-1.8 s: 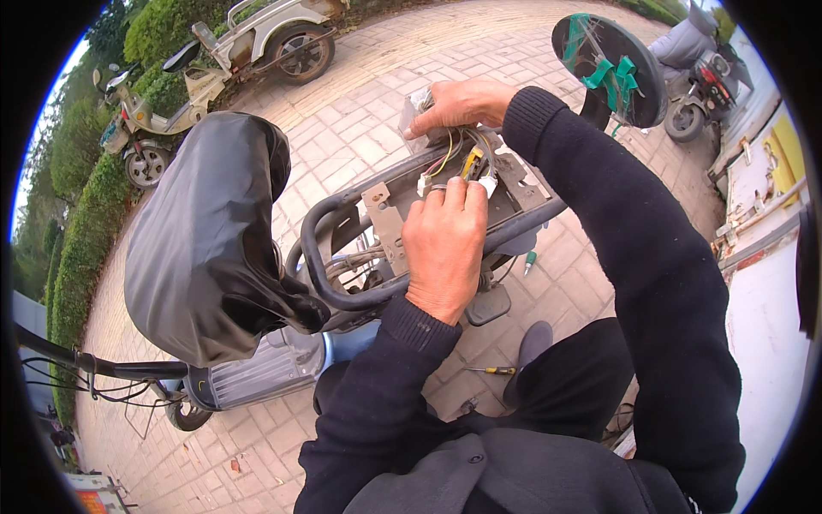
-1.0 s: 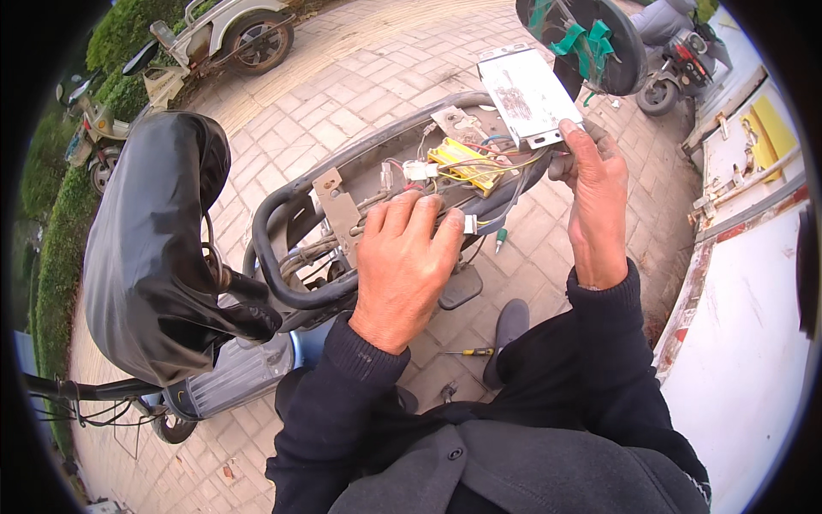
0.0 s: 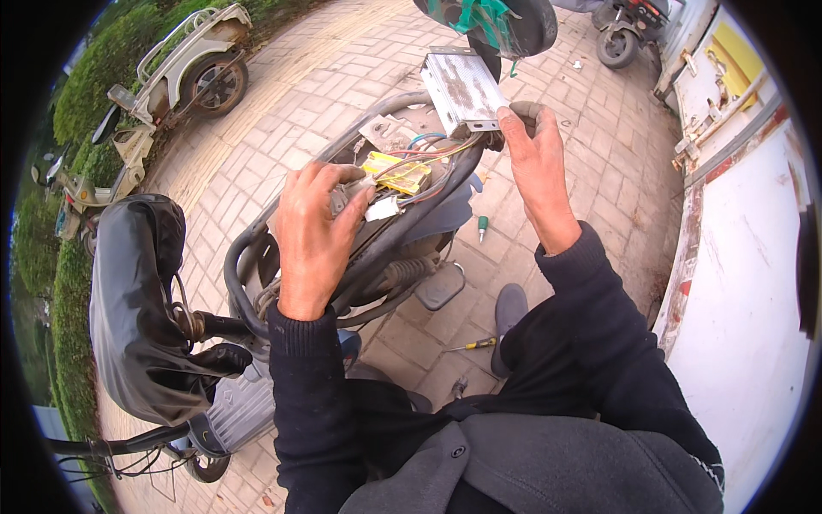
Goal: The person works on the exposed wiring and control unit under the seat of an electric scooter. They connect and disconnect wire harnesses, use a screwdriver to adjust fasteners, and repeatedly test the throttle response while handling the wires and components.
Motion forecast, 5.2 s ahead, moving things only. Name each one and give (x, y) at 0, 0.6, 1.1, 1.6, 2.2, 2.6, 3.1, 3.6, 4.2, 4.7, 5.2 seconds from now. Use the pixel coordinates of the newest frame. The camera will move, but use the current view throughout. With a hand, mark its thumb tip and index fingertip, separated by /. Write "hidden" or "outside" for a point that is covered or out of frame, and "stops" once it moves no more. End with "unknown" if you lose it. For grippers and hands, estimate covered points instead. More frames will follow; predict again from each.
silver controller box: (465, 91) (452, 78) (439, 84) stops
cream-white wire connector: (360, 188) (343, 177) (345, 183) (347, 179) (358, 154) (369, 153) (372, 155) (374, 152) (365, 155) (360, 153) (352, 138)
left hand: (367, 196)/(352, 175) (353, 181)/(341, 167) (355, 193)/(344, 168) (351, 194)/(332, 161) (344, 188)/(334, 163) (335, 184)/(331, 167) (328, 180)/(331, 162) (344, 176)/(345, 163) (343, 174)/(350, 168) (337, 164)/(344, 166) (325, 158)/(322, 148)
right hand: (501, 109)/(504, 111) (477, 111)/(486, 96) (465, 118)/(473, 100) (372, 178)/(358, 149) (372, 150)/(369, 150) (380, 144)/(375, 142) (386, 149)/(379, 145) (384, 145)/(377, 140) (375, 144)/(369, 144) (379, 141)/(370, 140) (378, 131)/(378, 125)

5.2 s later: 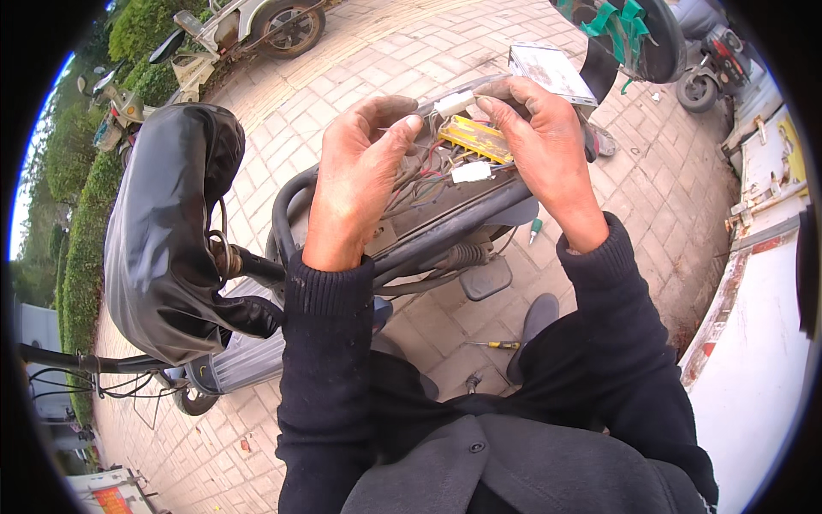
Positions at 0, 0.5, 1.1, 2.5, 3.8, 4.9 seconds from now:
cream-white wire connector: (453, 103) (452, 107) (437, 126) (436, 110) (437, 124) (437, 124)
white wire connector: (471, 172) (471, 172) (471, 172) (471, 172) (457, 165) (457, 149)
left hand: (424, 115)/(418, 105) (456, 126)/(447, 100) (435, 143)/(431, 117) (418, 125)/(410, 112) (434, 186)/(424, 184) (414, 178)/(417, 172)
right hand: (484, 104)/(482, 98) (482, 107)/(481, 99) (500, 126)/(505, 109) (499, 124)/(499, 100) (499, 148)/(503, 129) (495, 133)/(506, 120)

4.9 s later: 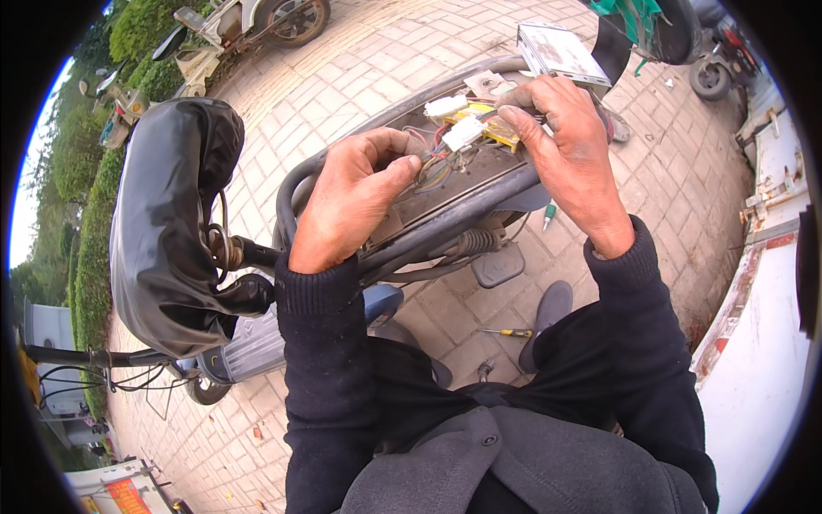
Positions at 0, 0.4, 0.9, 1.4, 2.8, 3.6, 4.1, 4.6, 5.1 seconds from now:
white wire connector: (464, 132) (458, 132) (427, 114) (428, 118) (437, 115) (445, 122) stops
small translucent wire connector: hidden hidden hidden hidden hidden (436, 174) (450, 157) (466, 161) (469, 160)
left hand: (420, 164)/(423, 157) (455, 153)/(438, 135) (422, 127)/(416, 122) (423, 125)/(420, 125) (434, 174)/(447, 143) (428, 191)/(431, 158) (445, 174)/(431, 147) (437, 174)/(432, 140) (431, 174)/(432, 155)
right hand: (504, 116)/(515, 102) (501, 120)/(507, 98) (474, 162)/(480, 121) (474, 153)/(474, 120) (493, 132)/(495, 97) (499, 146)/(508, 110) (481, 172)/(477, 141) (482, 175)/(491, 154) (484, 175)/(489, 152)

